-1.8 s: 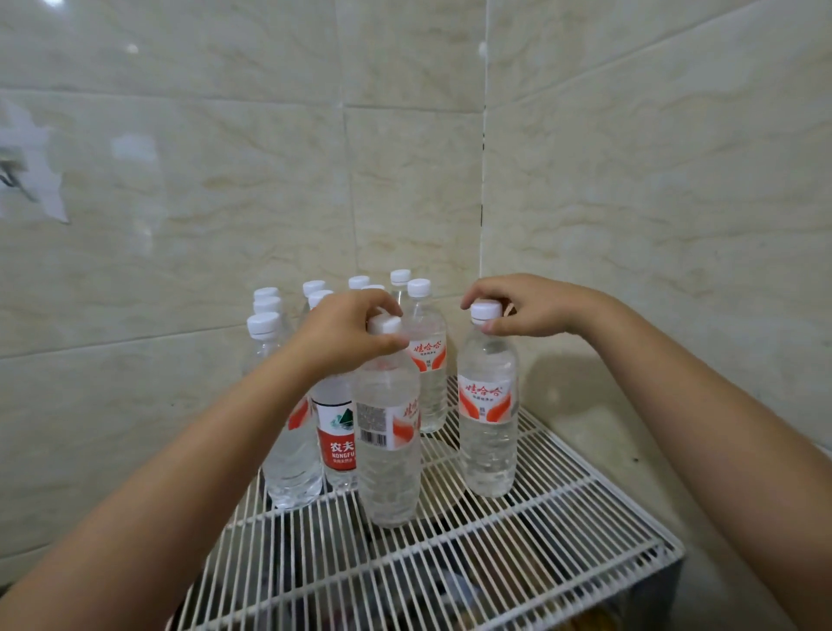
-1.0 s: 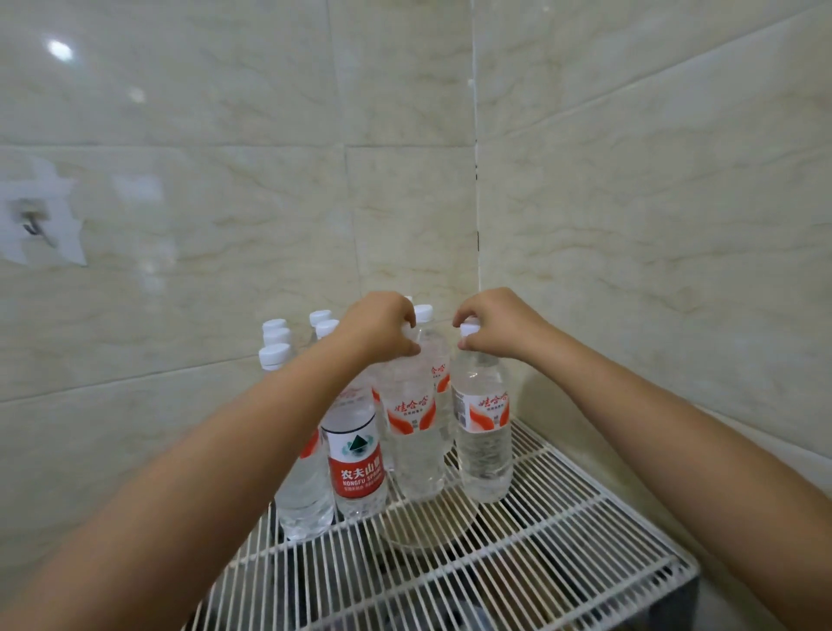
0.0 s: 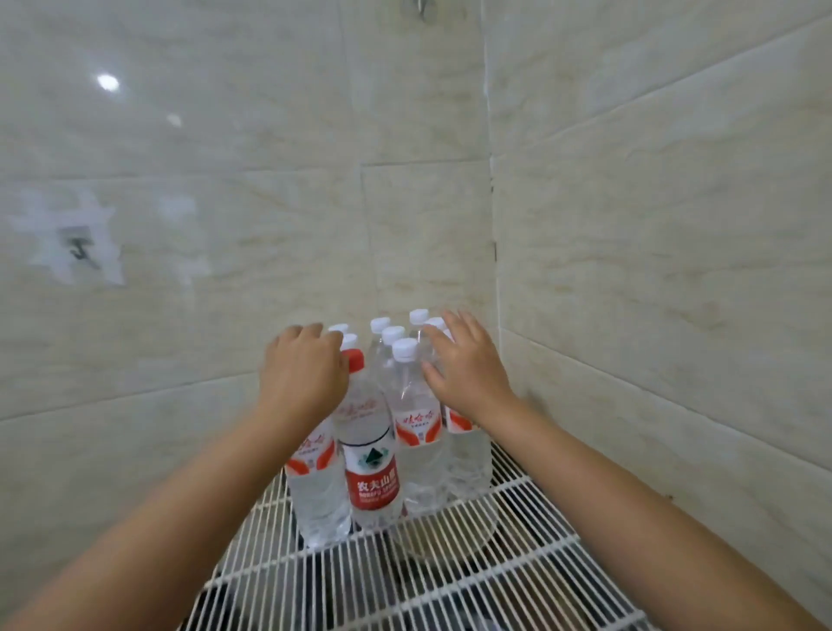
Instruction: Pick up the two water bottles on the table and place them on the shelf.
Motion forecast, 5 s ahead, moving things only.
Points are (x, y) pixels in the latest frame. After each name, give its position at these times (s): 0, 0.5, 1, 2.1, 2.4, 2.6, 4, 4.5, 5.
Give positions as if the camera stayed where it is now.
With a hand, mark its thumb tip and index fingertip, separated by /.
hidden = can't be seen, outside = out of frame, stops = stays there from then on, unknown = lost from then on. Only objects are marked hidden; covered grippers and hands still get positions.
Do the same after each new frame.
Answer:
left hand: (339, 344)/(332, 342) outside unknown
right hand: (427, 367)/(428, 333) outside unknown

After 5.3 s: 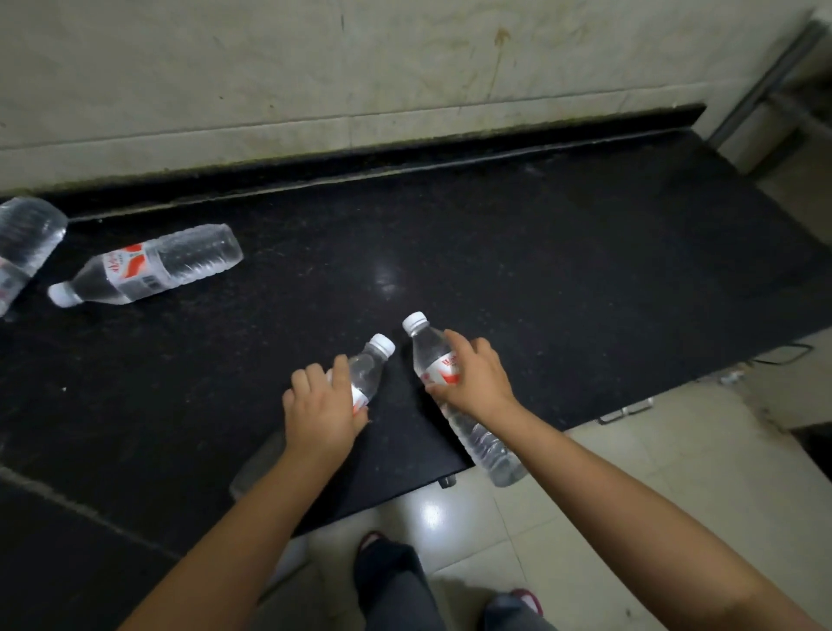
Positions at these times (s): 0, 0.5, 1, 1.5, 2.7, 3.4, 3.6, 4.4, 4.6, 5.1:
clear water bottle with white cap: (315, 420) (673, 322) outside outside outside outside outside outside outside outside
clear water bottle with white cap: (464, 401) (781, 367) outside outside outside outside outside outside outside outside
left hand: (362, 417)/(333, 361) (694, 362)/(691, 287) outside outside outside outside outside outside outside outside
right hand: (425, 380)/(442, 325) (796, 348)/(821, 299) outside outside outside outside outside outside outside outside

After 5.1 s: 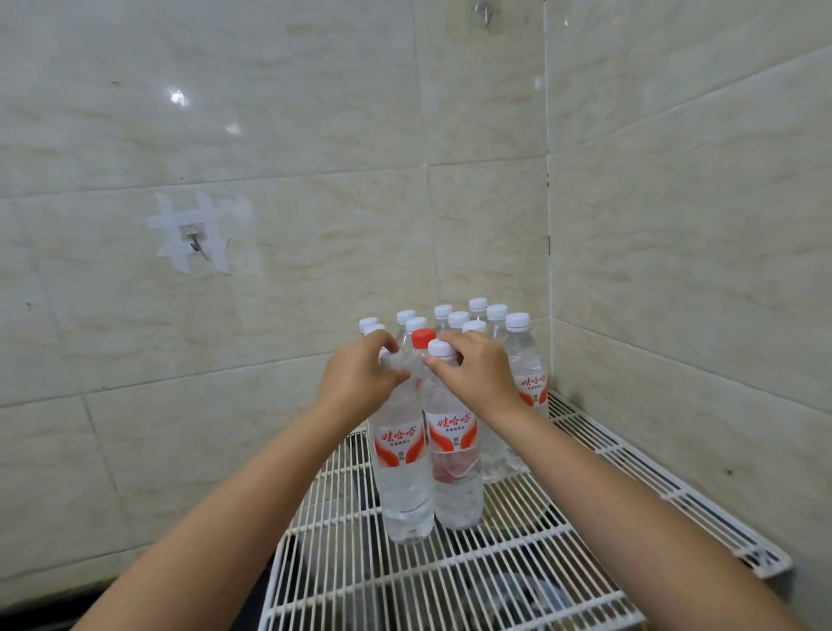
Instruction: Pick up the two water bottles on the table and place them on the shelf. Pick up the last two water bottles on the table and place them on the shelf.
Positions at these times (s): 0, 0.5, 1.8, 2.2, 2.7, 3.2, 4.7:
left hand: (407, 364)/(393, 344) (387, 393)/(394, 345) unknown
right hand: (425, 356)/(434, 346) (436, 358)/(433, 328) unknown

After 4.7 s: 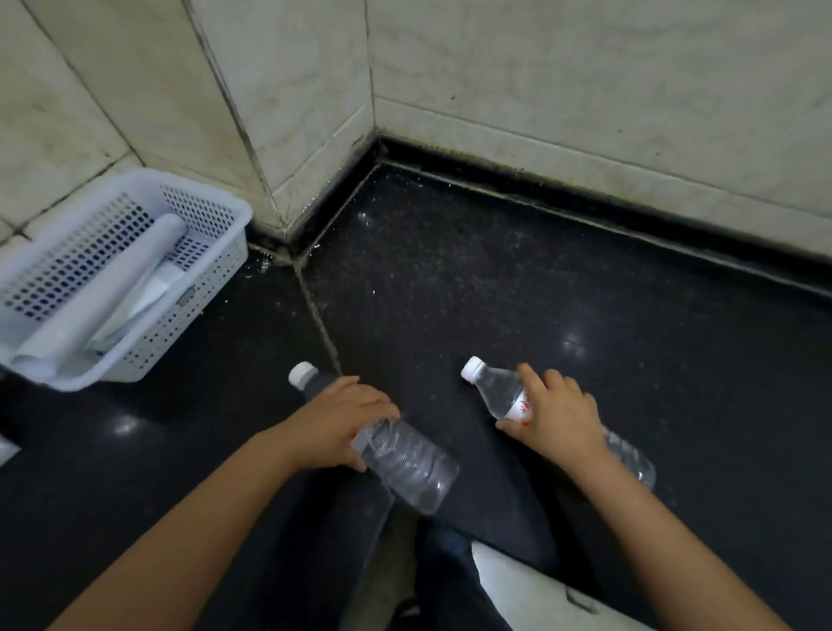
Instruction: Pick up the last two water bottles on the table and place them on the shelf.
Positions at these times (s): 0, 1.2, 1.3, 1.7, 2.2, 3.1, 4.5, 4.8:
clear water bottle with white cap: (377, 438) (526, 588) outside hidden hidden hidden hidden hidden
clear water bottle with white cap: (559, 423) outside outside hidden hidden hidden hidden hidden
left hand: (378, 462)/(406, 416) (566, 616)/(573, 542) outside/(753, 607) unknown
right hand: (493, 416)/(519, 358) outside/(797, 583) outside unknown

